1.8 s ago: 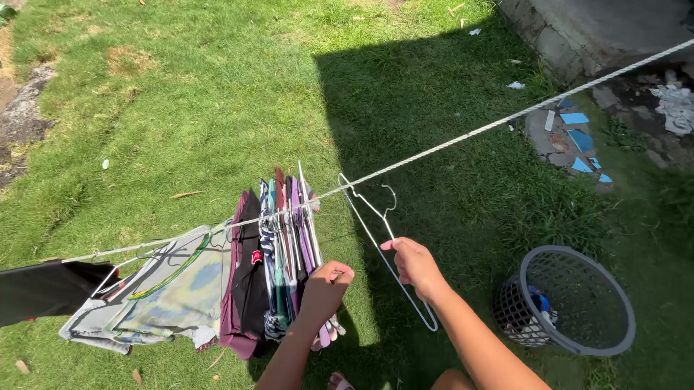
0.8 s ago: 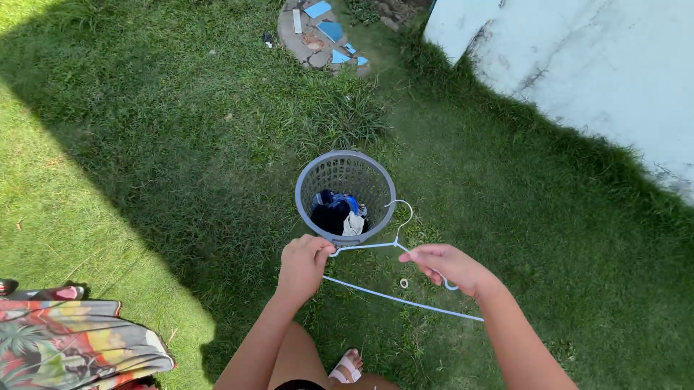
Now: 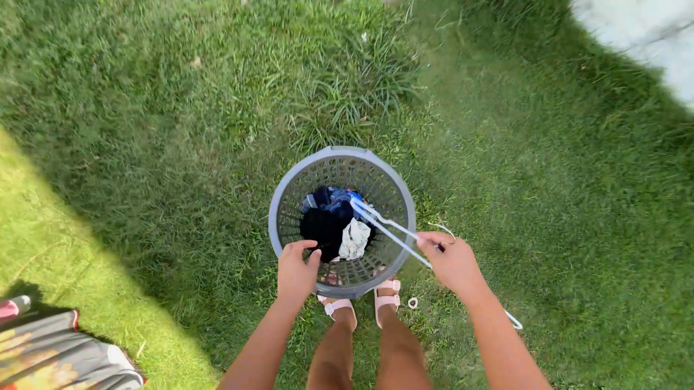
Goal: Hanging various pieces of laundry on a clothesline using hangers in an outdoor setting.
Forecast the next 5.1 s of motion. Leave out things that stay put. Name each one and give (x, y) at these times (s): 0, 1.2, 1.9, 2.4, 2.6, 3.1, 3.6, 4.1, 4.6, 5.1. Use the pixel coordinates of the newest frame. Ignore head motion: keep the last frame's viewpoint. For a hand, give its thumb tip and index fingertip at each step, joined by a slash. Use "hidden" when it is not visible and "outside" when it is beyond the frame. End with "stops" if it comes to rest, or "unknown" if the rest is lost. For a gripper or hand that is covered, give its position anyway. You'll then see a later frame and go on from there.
white plastic hanger: (423, 251) (380, 202) (381, 201) (394, 210) (376, 239) (390, 255) (409, 264) (410, 256) (422, 210) (500, 225)
black shorts: (329, 231) (325, 235) (323, 236) (352, 242) (347, 246) (353, 248) (365, 253) (351, 260) (342, 262) (394, 319)
left hand: (318, 254)/(314, 246) (325, 266)/(320, 259) (318, 259)/(313, 254) (375, 271)/(368, 279) (381, 285)/(376, 285) (378, 293)/(378, 293) (346, 261)/(325, 245) (310, 270)/(284, 239) (277, 316)/(271, 252) (275, 345)/(293, 281)
right hand: (421, 243)/(418, 239) (377, 224)/(373, 216) (383, 221)/(380, 216) (380, 229)/(387, 232) (366, 273)/(375, 272) (388, 293)/(391, 287) (407, 302)/(417, 300) (399, 276)/(424, 286) (415, 213)/(448, 220) (477, 256)/(595, 225)

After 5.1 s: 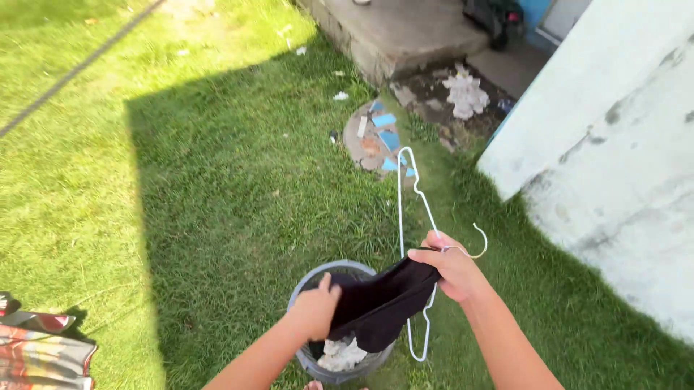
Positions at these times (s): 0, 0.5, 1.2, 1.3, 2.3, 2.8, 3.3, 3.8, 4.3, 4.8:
white plastic hanger: (419, 247) (433, 222) (366, 296) (356, 292) (406, 225) (331, 205) (342, 194) (343, 180) (357, 173) (318, 189)
black shorts: (382, 305) (368, 292) (322, 274) (326, 291) (323, 256) (330, 260) (331, 250) (333, 246) (343, 245) (335, 257)
left hand: (318, 319)/(335, 291) (311, 246)/(314, 216) (342, 264)/(337, 239) (339, 263)/(335, 249) (336, 193)/(337, 185) (259, 213)/(259, 204) (267, 220)/(268, 214) (287, 206)/(287, 200) (268, 198)/(271, 189) (307, 185)/(313, 190)
right hand: (413, 255)/(438, 250) (426, 244)/(446, 239) (346, 253)/(346, 271) (343, 250)/(342, 268) (373, 263)/(366, 255) (419, 218)/(420, 209) (430, 190)/(424, 170) (394, 173)/(402, 164) (409, 148)/(416, 152) (432, 177)/(446, 159)

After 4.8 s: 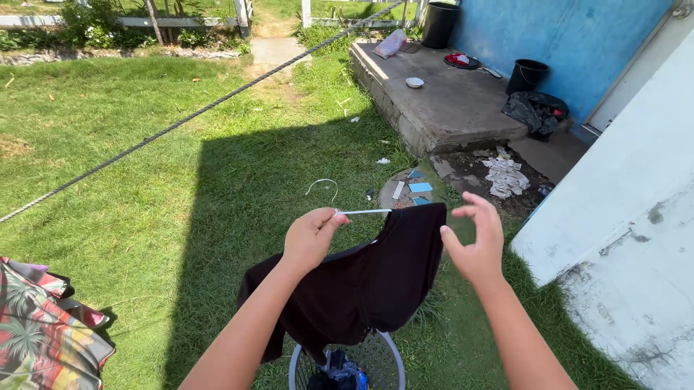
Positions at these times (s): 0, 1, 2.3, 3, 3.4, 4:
white plastic hanger: (349, 222) (154, 264) (32, 271) (33, 265) (34, 258) (48, 261)
black shorts: (352, 284) (234, 324) (151, 316) (136, 321) (153, 305) (144, 315)
white plastic hanger: hidden hidden (30, 277) (28, 267) (20, 271) outside
left hand: (341, 216)/(345, 222) (118, 294)/(99, 285) (35, 322)/(10, 321) (24, 299)/(19, 303) (21, 304)/(35, 304) outside/(7, 327)
right hand: (448, 226)/(460, 212) (178, 246)/(170, 254) (98, 273)/(91, 275) (102, 271)/(95, 274) (98, 264)/(92, 265) (84, 265)/(78, 261)

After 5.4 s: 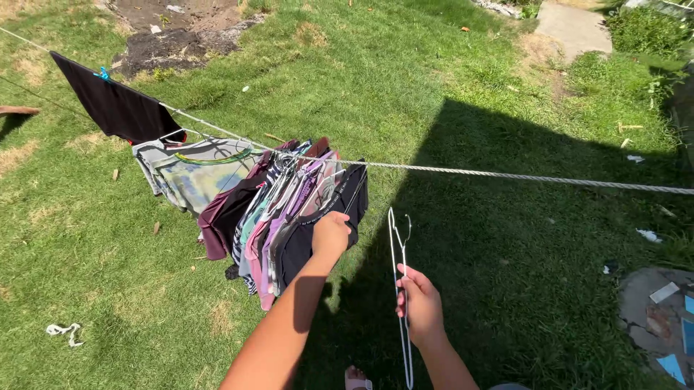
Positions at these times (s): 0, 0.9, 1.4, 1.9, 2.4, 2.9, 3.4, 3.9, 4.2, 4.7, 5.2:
white plastic hanger: (401, 290) (417, 316) (423, 354) outside outside outside outside outside outside outside outside
thin wire hanger: (354, 193) (336, 196) stops
left hand: (340, 220)/(346, 219) (346, 238)/(329, 220) (388, 328)/(387, 316) outside outside outside outside outside outside outside outside
right hand: (403, 279)/(398, 265) (421, 305)/(415, 296) (448, 350)/(442, 368) outside outside outside outside outside outside outside outside

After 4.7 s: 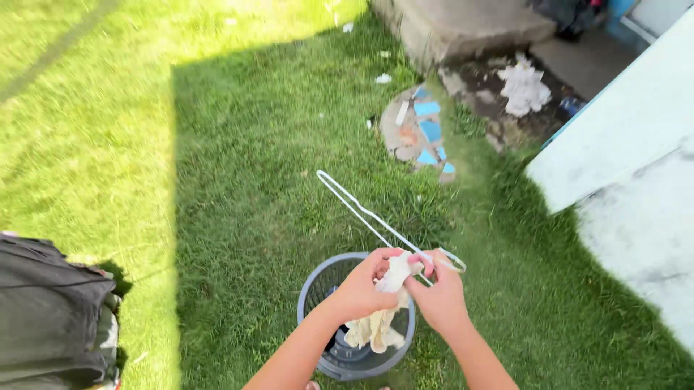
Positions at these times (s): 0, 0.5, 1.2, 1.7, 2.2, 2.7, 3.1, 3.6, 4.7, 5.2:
white plastic hanger: (390, 236) (403, 201) (467, 160) (454, 242) (392, 251) (410, 243) (454, 207) (409, 194) (327, 190) (193, 256)
cream patterned shorts: (382, 303) (408, 299) (393, 279) (321, 244) (333, 238) (329, 254) (323, 242) (335, 252) (352, 262) (253, 290)
left hand: (394, 302)/(401, 260) (392, 295)/(381, 261) (321, 240)/(342, 196) (315, 203)/(353, 163) (345, 200)/(376, 171) (370, 185)/(371, 184) (371, 154)/(371, 146) (306, 170)/(304, 162) (207, 208)/(212, 198) (117, 331)/(99, 319)
right hand: (405, 281)/(417, 266) (429, 236)/(461, 232) (480, 195)/(519, 202) (480, 250)/(487, 283) (406, 224)/(417, 260) (448, 212)/(446, 247) (399, 248)/(391, 230) (425, 250)/(410, 220) (426, 193)/(424, 176) (264, 247)/(270, 239)

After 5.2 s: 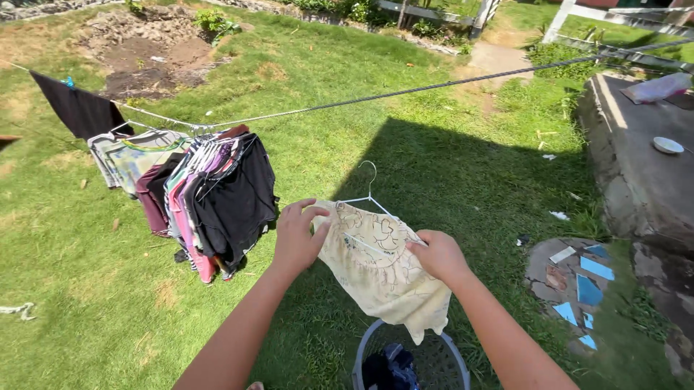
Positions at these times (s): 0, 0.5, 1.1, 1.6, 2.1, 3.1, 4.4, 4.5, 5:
white plastic hanger: (367, 222) (308, 177) (271, 161) (272, 162) (265, 162) (250, 172) hidden hidden hidden
cream patterned shorts: (382, 265) (287, 218) (267, 197) (271, 188) (261, 191) (249, 203) (249, 203) (249, 203) hidden
thin wire hanger: (217, 179) (217, 179) (217, 179) (217, 179) (243, 165) (204, 203) outside outside outside
left hand: (327, 225)/(325, 215) (208, 221)/(207, 212) (205, 190)/(202, 180) (229, 180)/(222, 171) (233, 190)/(232, 184) (195, 239)/(199, 233) (378, 356)/(377, 357) (385, 365)/(383, 366) (380, 365)/(378, 363)
right hand: (408, 245)/(412, 245) (322, 191)/(315, 198) (274, 174)/(270, 176) (275, 177)/(273, 181) (269, 190)/(267, 195) (255, 211)/(268, 195) outside outside outside

